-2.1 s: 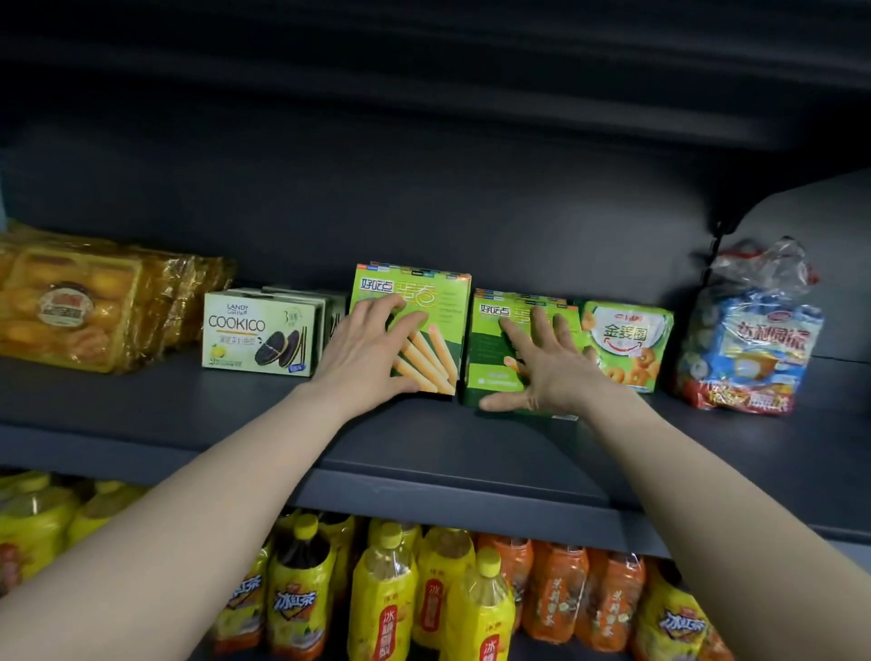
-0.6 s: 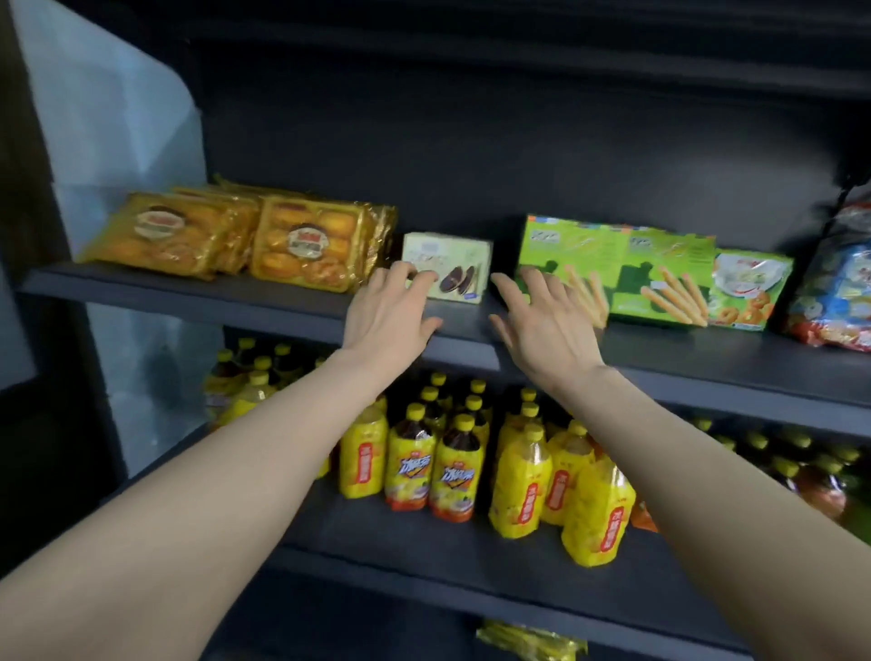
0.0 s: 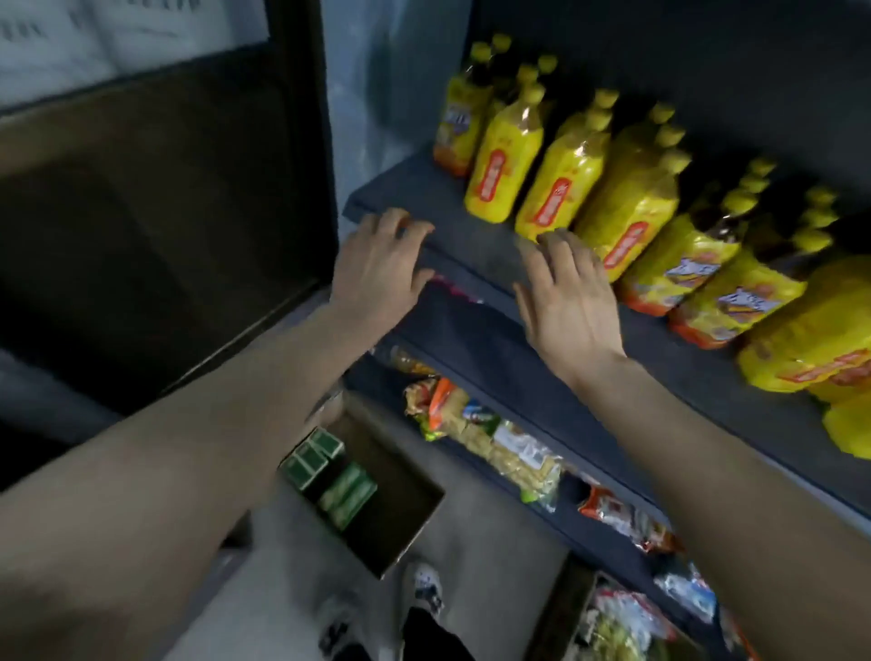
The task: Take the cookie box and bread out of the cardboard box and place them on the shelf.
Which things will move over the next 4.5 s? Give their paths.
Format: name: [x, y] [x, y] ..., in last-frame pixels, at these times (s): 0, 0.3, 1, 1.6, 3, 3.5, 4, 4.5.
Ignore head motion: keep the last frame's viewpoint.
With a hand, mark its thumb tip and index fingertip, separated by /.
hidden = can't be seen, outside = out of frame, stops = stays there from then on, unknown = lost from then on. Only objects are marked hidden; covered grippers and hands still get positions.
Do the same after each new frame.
green egg roll box: [354, 503] [354, 503] [354, 503] [360, 504] [446, 433] [639, 426] hidden hidden
green egg roll box: [340, 488] [340, 488] [340, 488] [344, 475] [357, 435] [406, 424] outside hidden
left hand: [425, 273]/[422, 229] [336, 399]/[327, 369] [337, 499]/[332, 482] [328, 490]/[346, 467] [339, 422]/[335, 388] [413, 335]/[418, 303] outside unknown
right hand: [524, 281]/[530, 242] [407, 382]/[406, 354] [380, 497]/[368, 475] [383, 499]/[368, 481] [474, 441]/[492, 412] [729, 448]/[757, 392] unknown

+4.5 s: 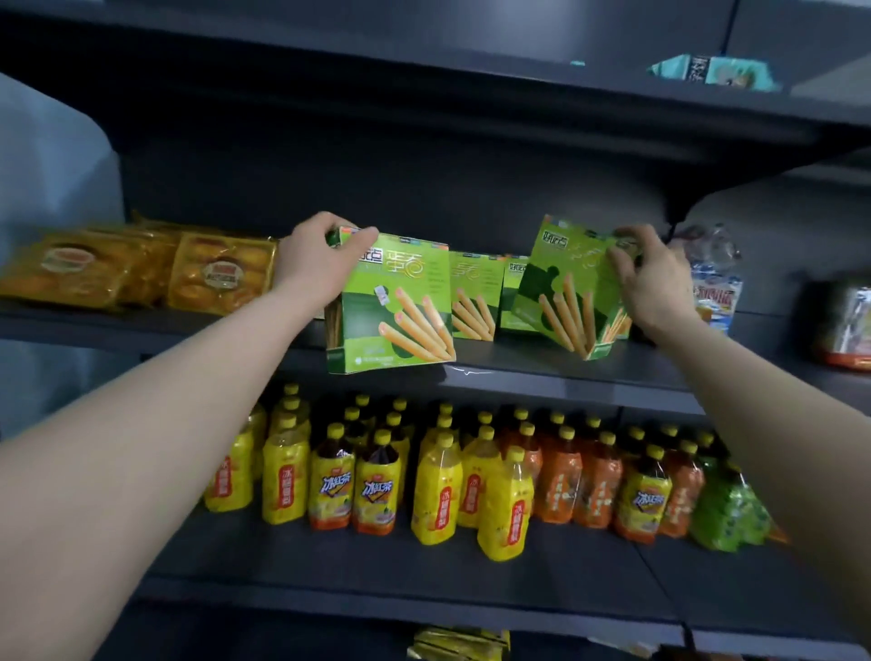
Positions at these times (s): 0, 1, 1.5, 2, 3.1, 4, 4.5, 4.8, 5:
green egg roll box: [573, 288] [545, 304] [581, 317] [581, 317] hidden hidden hidden hidden hidden
green egg roll box: [391, 301] [456, 303] [530, 297] [561, 309] [541, 309] stops
left hand: [375, 226]/[359, 233] [460, 278]/[419, 234] [514, 259]/[487, 236] [459, 327]/[459, 291] [333, 347]/[332, 304] outside outside outside outside
right hand: [613, 250]/[618, 236] [557, 302]/[563, 272] [554, 283]/[565, 255] [567, 310]/[577, 262] [422, 322]/[426, 290] outside outside outside outside

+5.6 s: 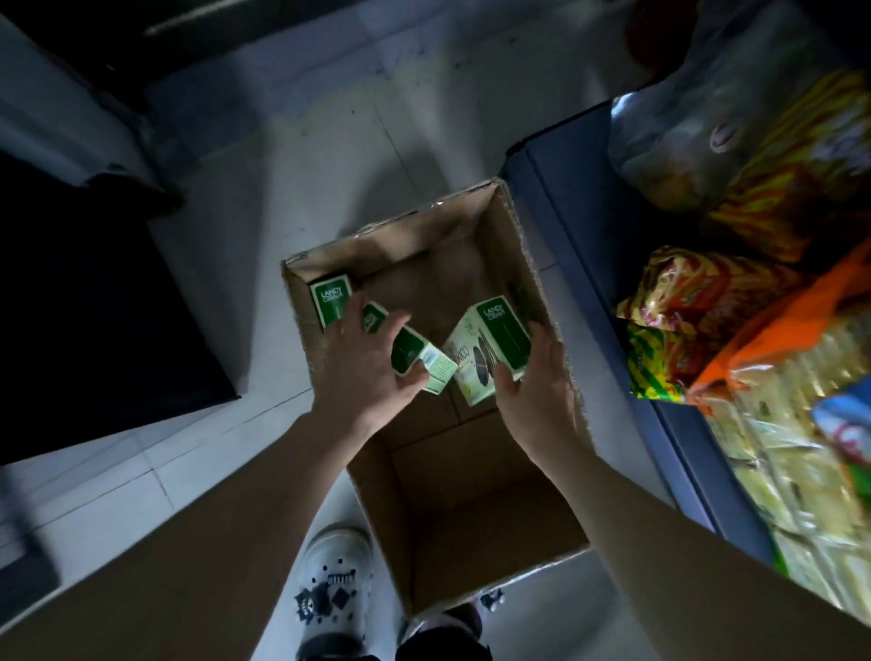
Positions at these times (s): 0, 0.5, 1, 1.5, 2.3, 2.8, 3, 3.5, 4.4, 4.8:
pale green Cookico cookie box: [487, 349] outside hidden hidden hidden hidden hidden hidden hidden hidden
right hand: [500, 360]/[534, 318] outside unknown

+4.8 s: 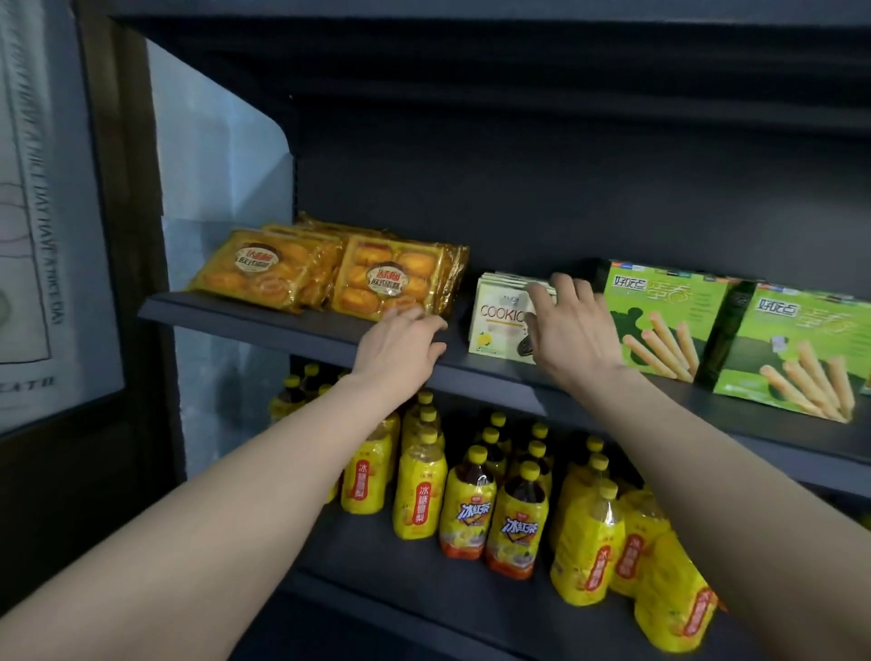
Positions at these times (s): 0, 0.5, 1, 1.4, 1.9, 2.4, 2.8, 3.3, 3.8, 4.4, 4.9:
pale green Cookico cookie box: outside outside outside outside outside outside outside outside [295, 594] [527, 328] [500, 322]
left hand: [442, 339]/[443, 317] [176, 543]/[188, 512] outside outside outside outside outside outside [263, 643]/[270, 615] [443, 364]/[434, 317] [477, 342]/[462, 327]
right hand: [532, 320]/[540, 300] [310, 533]/[318, 500] outside outside outside outside outside outside [344, 561]/[359, 532] [577, 309]/[588, 292] [540, 316]/[548, 292]

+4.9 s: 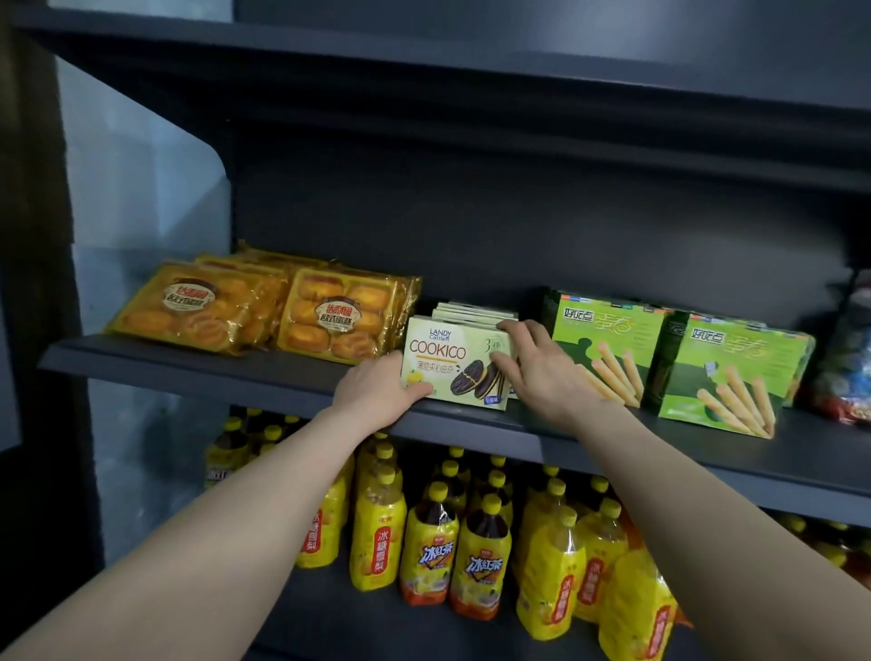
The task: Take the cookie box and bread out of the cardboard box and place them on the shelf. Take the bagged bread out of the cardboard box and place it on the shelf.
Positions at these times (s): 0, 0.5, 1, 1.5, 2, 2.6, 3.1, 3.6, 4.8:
left hand: [433, 384]/[416, 367] [416, 384]/[401, 366] [465, 631]/[466, 568] outside outside outside outside outside outside
right hand: [495, 354]/[501, 329] [522, 367]/[525, 337] outside/[652, 620] outside outside outside outside outside outside

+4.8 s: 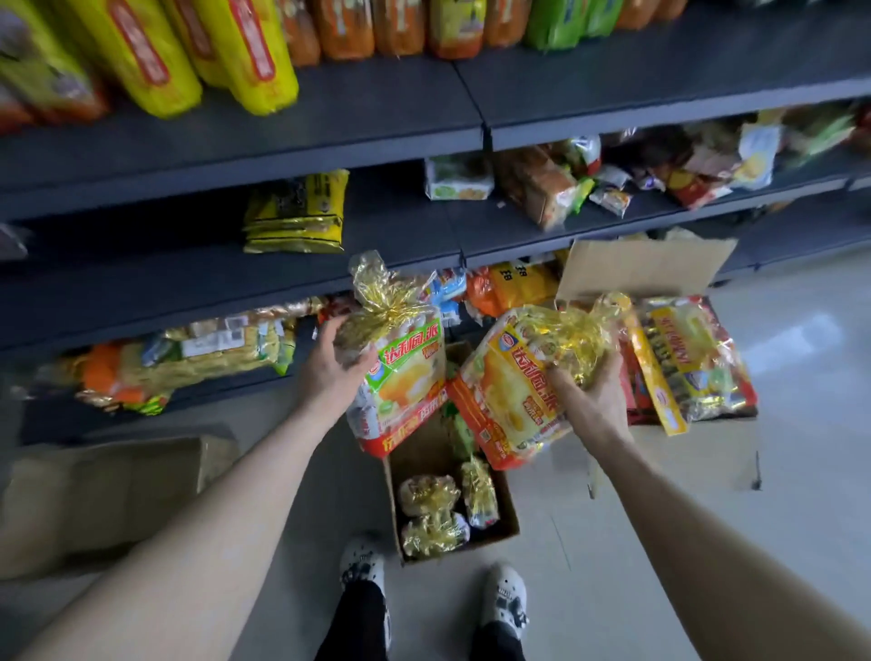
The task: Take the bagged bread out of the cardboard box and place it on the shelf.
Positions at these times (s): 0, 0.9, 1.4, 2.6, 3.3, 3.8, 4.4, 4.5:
bread bag with yellow label: [528, 382] outside hidden outside hidden outside outside outside
bread bag with green label: [395, 375] hidden hidden outside outside outside outside outside

